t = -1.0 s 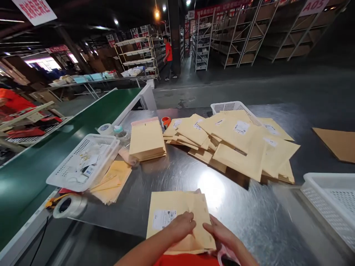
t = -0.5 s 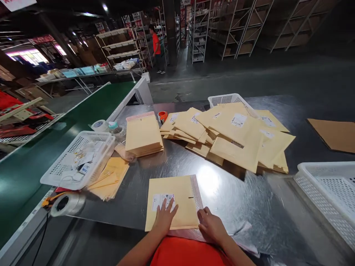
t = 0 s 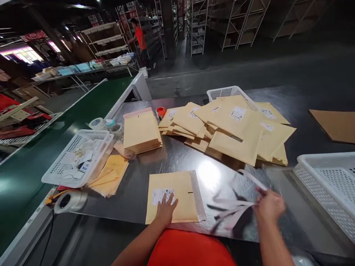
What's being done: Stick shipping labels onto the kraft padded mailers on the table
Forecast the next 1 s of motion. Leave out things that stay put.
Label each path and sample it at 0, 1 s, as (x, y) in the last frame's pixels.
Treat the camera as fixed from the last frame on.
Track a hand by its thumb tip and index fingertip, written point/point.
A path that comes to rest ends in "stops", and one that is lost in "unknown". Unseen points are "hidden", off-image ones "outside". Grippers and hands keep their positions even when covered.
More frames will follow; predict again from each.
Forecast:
bunch of white peel-off liner strips: (236, 205) (220, 224)
left hand: (165, 219)/(177, 200) (177, 215)/(184, 193)
right hand: (261, 190)/(257, 189) (190, 205)/(189, 207)

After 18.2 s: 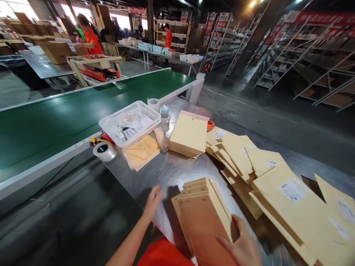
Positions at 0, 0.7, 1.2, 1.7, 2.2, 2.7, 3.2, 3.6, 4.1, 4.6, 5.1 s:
stack of unlabeled kraft mailers: (204, 222) (193, 227) (191, 225) (196, 217) (205, 234) (204, 232) (201, 231) (202, 229) (201, 233) (219, 244) (247, 251)
left hand: (166, 192)/(164, 187) (191, 189)/(189, 188) (191, 203)/(186, 184) (191, 225)/(190, 186) (192, 240)/(198, 201) unknown
right hand: (218, 231)/(229, 216) (207, 216)/(202, 209) (204, 220)/(204, 210) (208, 240)/(209, 205) (224, 259)/(234, 229) (222, 262)/(232, 232) outside/(229, 237) (220, 264)/(226, 234) outside outside outside

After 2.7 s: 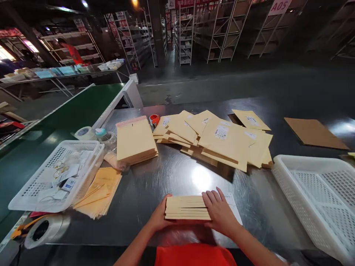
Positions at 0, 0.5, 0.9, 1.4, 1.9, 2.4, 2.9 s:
stack of unlabeled kraft mailers: (189, 210) (188, 213) (191, 214) (195, 215) (213, 213) (235, 197) (233, 195)
white shipping labels: (233, 208) (233, 208) (233, 208) (227, 209) (253, 220) (283, 246) (279, 222)
right hand: (204, 222)/(200, 193) (205, 223)/(199, 199) (201, 225)/(197, 199) (232, 212)/(237, 206) (257, 223)/(255, 219) (286, 249)/(285, 247) (282, 222)/(273, 217)

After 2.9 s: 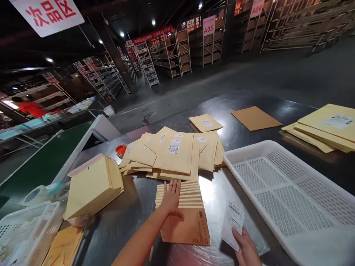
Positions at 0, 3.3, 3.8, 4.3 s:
stack of unlabeled kraft mailers: (184, 213) (141, 241) stops
white shipping labels: (233, 225) outside outside outside
left hand: (185, 219)/(180, 181) outside outside outside
right hand: (232, 225)/(232, 220) outside unknown

